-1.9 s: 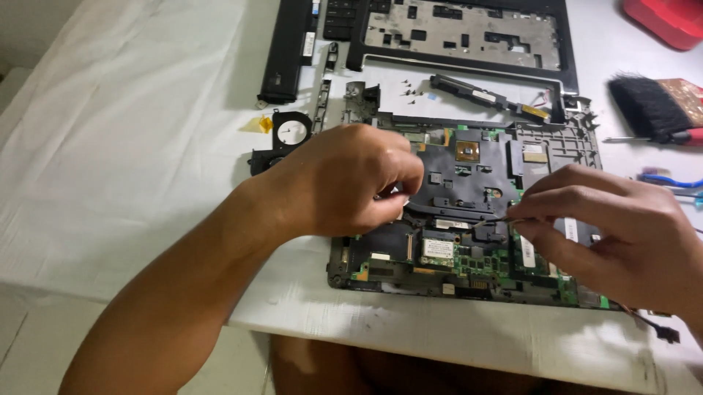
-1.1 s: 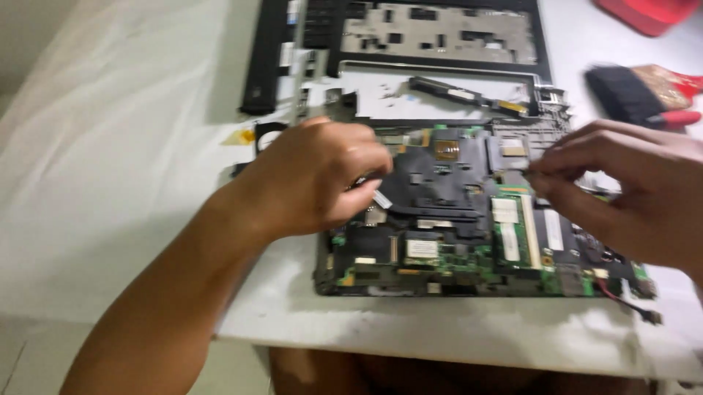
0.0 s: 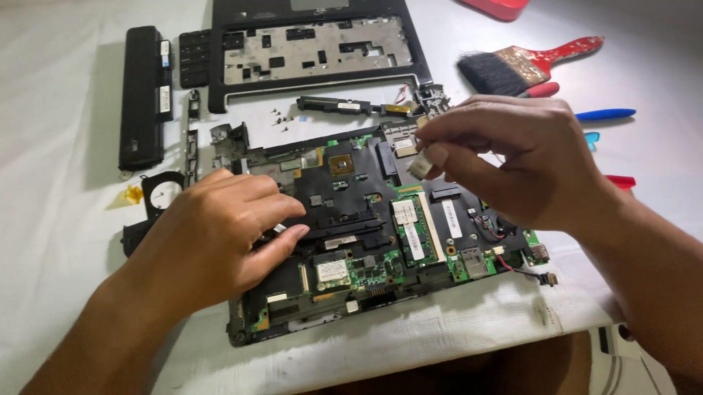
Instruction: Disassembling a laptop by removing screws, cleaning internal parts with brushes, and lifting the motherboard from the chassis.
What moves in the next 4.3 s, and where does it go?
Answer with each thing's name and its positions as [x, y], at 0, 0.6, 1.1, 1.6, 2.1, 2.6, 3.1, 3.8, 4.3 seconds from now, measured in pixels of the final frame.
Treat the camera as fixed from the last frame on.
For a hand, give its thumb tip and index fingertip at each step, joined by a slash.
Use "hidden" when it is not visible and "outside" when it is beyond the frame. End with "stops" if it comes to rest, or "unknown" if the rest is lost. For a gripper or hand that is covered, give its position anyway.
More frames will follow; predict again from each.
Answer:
small silver module with thin cable: [421, 166] [365, 225] [337, 199] [369, 189] [368, 166] [346, 154] [378, 204] [431, 186] [432, 189]
left hand: [302, 232]/[298, 219] [362, 245]/[348, 196] [334, 216]/[326, 188] [365, 208]/[369, 175] [363, 177]/[368, 165] [336, 172]/[342, 148] [358, 218]/[366, 200] [258, 175]/[266, 180] [256, 221]/[270, 221]
right hand: [432, 151]/[420, 133] [387, 221]/[377, 208] [506, 88]/[514, 68] [454, 140]/[444, 133] [464, 145]/[448, 141] [462, 179]/[446, 172] [454, 215]/[440, 157] [457, 195]/[447, 179] [460, 205]/[446, 181]

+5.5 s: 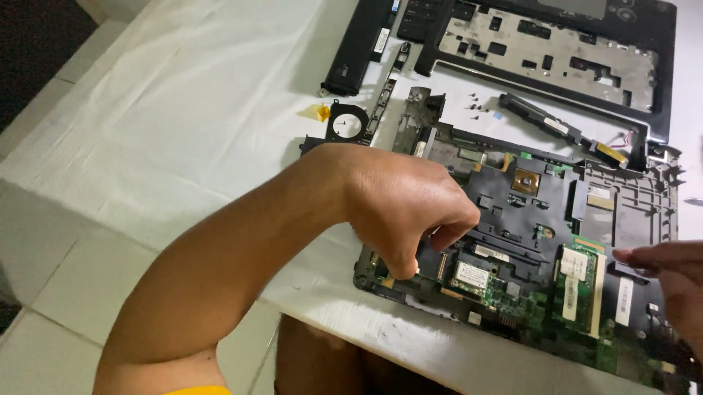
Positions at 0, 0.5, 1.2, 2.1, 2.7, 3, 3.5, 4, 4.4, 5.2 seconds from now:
black and green laptop motherboard: [529, 239] [529, 239] [529, 239] [529, 239] [529, 239] [533, 250] [532, 244] [526, 241] [528, 242] [553, 241]
small silver module with thin cable: [623, 256] [612, 260] [435, 285] [664, 121] [535, 124] [500, 133] stops
left hand: [398, 266]/[425, 251] [406, 257]/[419, 251] [405, 248]/[413, 254] [424, 237]/[427, 241] [438, 134]/[421, 141] [437, 135]/[421, 145] [425, 161]/[390, 151] [426, 157]/[391, 150] [425, 146]/[397, 151] [469, 125]/[435, 135]
right hand: [648, 269]/[639, 250] [618, 280]/[616, 261] [438, 295]/[433, 288] [674, 136]/[679, 134] [567, 128]/[572, 118] [551, 140]/[552, 136] [599, 206]/[591, 183] [611, 227]/[607, 186] [629, 248]/[614, 241] [669, 276]/[650, 288]

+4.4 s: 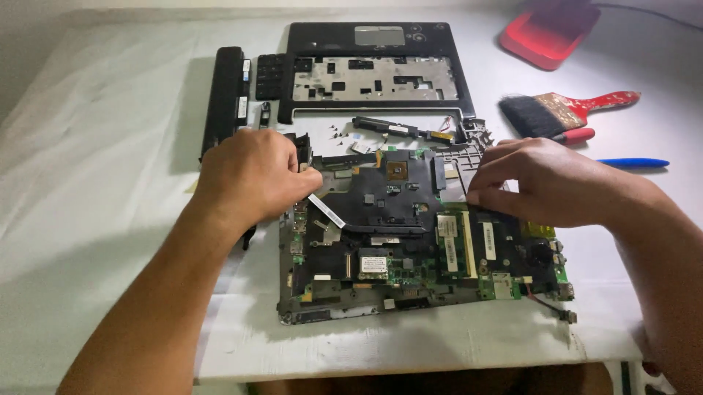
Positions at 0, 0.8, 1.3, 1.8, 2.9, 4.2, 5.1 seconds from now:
black and green laptop motherboard: [415, 223] [430, 215] [440, 171] [472, 74] [403, 132] [398, 137] [414, 185]
left hand: [301, 179]/[276, 191] [321, 153]/[301, 169] [318, 151]/[307, 103] [292, 91]/[281, 110] [272, 124]/[273, 119] [262, 122]/[262, 121] [290, 176]/[273, 198]
right hand: [474, 200]/[467, 198] [504, 208]/[503, 222] [533, 164]/[516, 170] [566, 104]/[561, 108] [475, 174]/[480, 175] [547, 138]/[557, 63] [518, 161]/[511, 102]

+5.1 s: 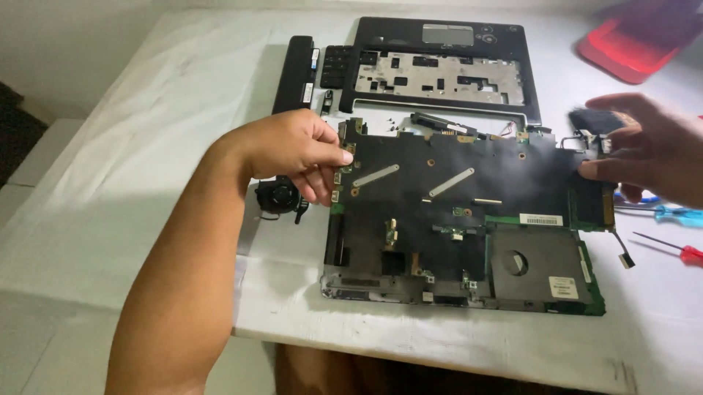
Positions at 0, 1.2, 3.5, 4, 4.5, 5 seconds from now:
black and green laptop motherboard: [467, 187] [457, 199] [454, 208] [456, 206] [455, 205] [459, 200]
left hand: [351, 160]/[333, 178] [346, 177]/[325, 199] [345, 176]/[322, 202] [347, 172]/[319, 201] [352, 172]/[324, 204] [355, 172]/[330, 199]
right hand: [587, 175]/[587, 112] [570, 183]/[574, 119] unknown

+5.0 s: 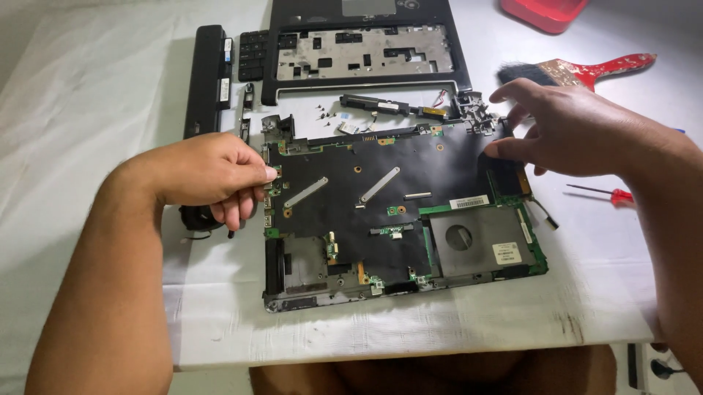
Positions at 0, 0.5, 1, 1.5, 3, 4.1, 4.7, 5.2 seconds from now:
left hand: [278, 175]/[253, 210] [279, 176]/[254, 210] [282, 177]/[256, 210] [275, 168]/[253, 200] [275, 169]/[246, 198] stops
right hand: [493, 154]/[496, 106] [500, 117]/[501, 101] [506, 114]/[501, 109] [508, 104]/[507, 107] [495, 107]/[495, 112] [502, 128]/[498, 110] [499, 107]/[499, 116] [501, 107]/[494, 110]

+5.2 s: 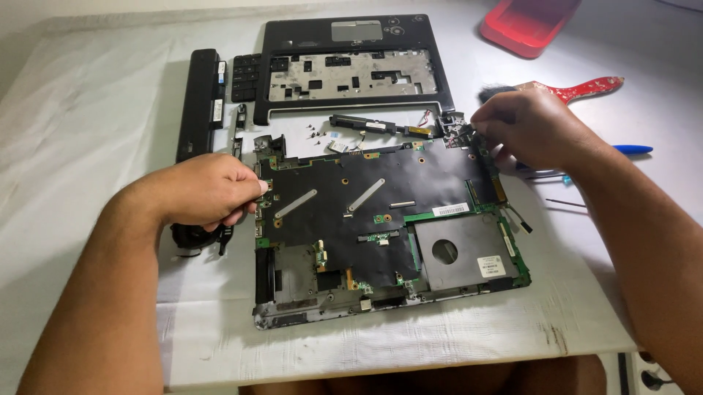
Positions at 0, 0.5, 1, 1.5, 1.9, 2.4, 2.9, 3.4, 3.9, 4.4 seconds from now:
left hand: [264, 188]/[232, 217] [266, 188]/[230, 217] [266, 188]/[230, 216] [265, 189]/[232, 216] [266, 189]/[229, 216] [267, 191]/[231, 217] [266, 192]/[230, 213] [258, 198]/[236, 222] [263, 187]/[229, 209] [261, 188]/[224, 203]
right hand: [481, 127]/[475, 131] [481, 127]/[473, 130] [480, 128]/[473, 130] [477, 128]/[473, 130] [476, 128]/[476, 132] [473, 130]/[477, 137] [482, 115]/[483, 130] [482, 124]/[482, 142] [483, 152]/[483, 144] [483, 151]/[481, 147]

